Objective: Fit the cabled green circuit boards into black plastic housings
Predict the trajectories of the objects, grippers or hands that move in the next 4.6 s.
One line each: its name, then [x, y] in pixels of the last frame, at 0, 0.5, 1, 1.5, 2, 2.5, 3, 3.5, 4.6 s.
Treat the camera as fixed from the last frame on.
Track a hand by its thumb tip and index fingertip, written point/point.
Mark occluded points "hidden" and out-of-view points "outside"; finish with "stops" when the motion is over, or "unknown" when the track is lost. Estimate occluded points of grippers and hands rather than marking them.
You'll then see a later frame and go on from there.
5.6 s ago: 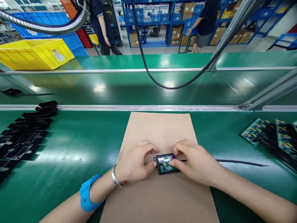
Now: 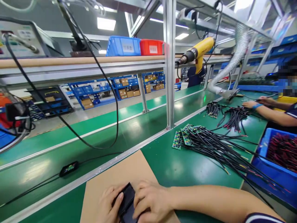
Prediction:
black plastic housing: [125, 195] [124, 205] stops
black plastic housing: [130, 212] outside stops
cabled green circuit board: hidden hidden hidden hidden hidden [125, 140] [134, 191] [138, 194] [158, 203]
cabled green circuit board: hidden hidden hidden hidden hidden [129, 150] [141, 208] [144, 209] outside
panel of cabled green circuit boards: hidden [197, 126] [175, 149] [162, 151] [144, 141] [132, 172] outside outside outside
left hand: [124, 194]/[127, 185] [133, 172]/[134, 168] [168, 157]/[174, 148] [154, 157]/[159, 149] [170, 156]/[165, 145] [119, 201]/[124, 185] outside outside outside
right hand: [139, 217]/[139, 208] [199, 124]/[200, 123] [193, 188]/[186, 175] [172, 164]/[165, 156] [164, 150]/[157, 143] [168, 148]/[168, 145] [161, 189]/[148, 180] [135, 195]/[140, 194] [162, 214]/[158, 216]

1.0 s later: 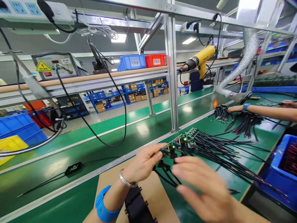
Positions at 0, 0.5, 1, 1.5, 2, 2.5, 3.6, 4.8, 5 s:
cabled green circuit board: hidden hidden hidden [131, 137] [137, 182] [141, 185] [158, 195] [116, 194] [114, 194]
cabled green circuit board: hidden hidden hidden [134, 147] [143, 198] [146, 200] outside [156, 222] [156, 222]
panel of cabled green circuit boards: [172, 147] [160, 149] [146, 139] [135, 164] outside outside outside outside outside
left hand: [164, 152]/[170, 146] [151, 150]/[157, 146] [165, 152]/[164, 143] [124, 182]/[128, 173] outside outside [166, 219]/outside [122, 189]/[120, 198] [118, 187]/[119, 195]
right hand: [182, 178]/[175, 166] [168, 159]/[163, 153] [162, 148]/[157, 142] [166, 146]/[167, 144] [160, 183]/[150, 176] [139, 186]/[143, 186] [161, 205]/[157, 206] [126, 189]/[123, 194] [121, 191]/[120, 192]

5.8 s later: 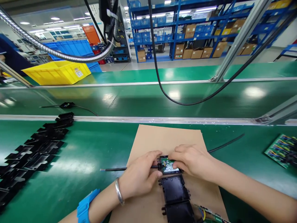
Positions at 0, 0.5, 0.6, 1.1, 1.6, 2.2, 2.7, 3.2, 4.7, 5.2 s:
black plastic housing: [170, 165] [169, 166] [169, 165] [170, 166] [171, 166] [171, 166] [177, 167] [177, 164] [178, 165] [177, 166]
cabled green circuit board: [169, 165] [173, 165] [174, 164] [175, 166] [175, 167] [175, 164] [182, 168] [179, 163] [179, 167] [180, 166]
left hand: [160, 174]/[164, 156] [162, 173]/[166, 157] [161, 173]/[167, 157] [157, 166]/[160, 168] [162, 160]/[159, 170] [156, 168]/[159, 173] [158, 166]/[163, 164] [171, 177]/[179, 173] [171, 179]/[180, 165] [169, 183]/[184, 168]
right hand: [174, 163]/[170, 162] [174, 163]/[169, 163] [173, 163]/[169, 163] [170, 164]/[172, 168] [172, 165]/[169, 165] [174, 168]/[172, 170] [183, 164]/[171, 162] [196, 171]/[194, 169] [184, 164]/[188, 169] [186, 163]/[181, 165]

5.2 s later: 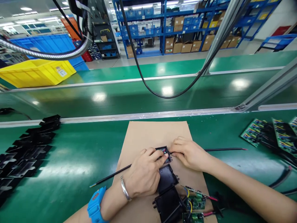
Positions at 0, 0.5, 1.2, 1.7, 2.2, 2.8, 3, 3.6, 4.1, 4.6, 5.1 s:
black plastic housing: [163, 155] [161, 156] [165, 153] [155, 102] [148, 104] [138, 102] [137, 103] [133, 101] [100, 108] stops
black plastic housing: [167, 178] [167, 178] [167, 178] [167, 178] [171, 176] [172, 175] [172, 175] [172, 175] [172, 175] [170, 171] [169, 167]
cabled green circuit board: [164, 155] [161, 156] [165, 153] [155, 102] [148, 104] [138, 102] [137, 103] [133, 101] [100, 108] stops
cabled green circuit board: [195, 200] [195, 200] [195, 200] [195, 200] [189, 179] [168, 166] [168, 164] [168, 162] [165, 161] [169, 169] [171, 168]
left hand: [158, 171]/[171, 157] [149, 166]/[153, 149] [152, 163]/[155, 146] [150, 114]/[150, 103] [169, 173]/[173, 160] [134, 106]/[132, 106] [133, 99]/[130, 97] [136, 99]/[132, 98] [158, 162]/[164, 157] [170, 168]/[169, 164] [170, 185]/[170, 158]
right hand: [174, 152]/[169, 154] [177, 155]/[172, 150] [182, 149]/[180, 150] [187, 109]/[181, 106] [190, 179]/[196, 190] [175, 168]/[177, 169] [175, 166]/[177, 167] [179, 163]/[177, 167] [179, 157]/[183, 165] [179, 171]/[176, 170] [179, 167]/[176, 166]

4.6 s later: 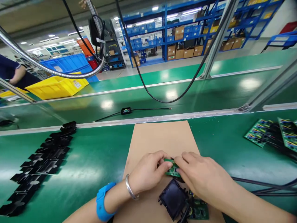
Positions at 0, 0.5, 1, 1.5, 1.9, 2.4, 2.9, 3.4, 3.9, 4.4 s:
black plastic housing: [173, 169] [172, 165] [174, 166] [174, 166] [173, 166] [172, 167] [170, 166] [168, 166] [176, 165] [176, 165]
left hand: [172, 165]/[171, 162] [173, 182]/[172, 157] [173, 183]/[171, 159] [174, 182]/[170, 159] [172, 181]/[170, 160] [172, 181]/[169, 161] [171, 178]/[170, 159] [171, 176]/[170, 159] [170, 176]/[175, 166] [171, 176]/[180, 166]
right hand: [181, 169]/[178, 168] [181, 166]/[179, 165] [185, 165]/[182, 168] [179, 159]/[184, 165] [178, 159]/[178, 162] [180, 164]/[175, 165] [175, 163]/[174, 164] [174, 167]/[173, 165] [192, 161]/[186, 161] [193, 166]/[188, 168]

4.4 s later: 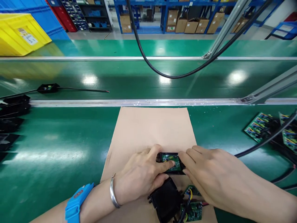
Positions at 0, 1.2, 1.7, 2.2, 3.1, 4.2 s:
cabled green circuit board: [171, 164] [175, 164] [170, 165] [168, 163] [170, 165] [176, 167]
left hand: [164, 176]/[174, 164] [169, 176]/[168, 167] [168, 176]/[167, 163] [167, 175]/[170, 154] [157, 163]/[158, 171] [158, 163]/[161, 165]
right hand: [193, 167]/[187, 170] [193, 163]/[187, 166] [181, 163]/[175, 162] [176, 163]/[176, 163] [174, 162]/[172, 164] [167, 169]/[166, 153]

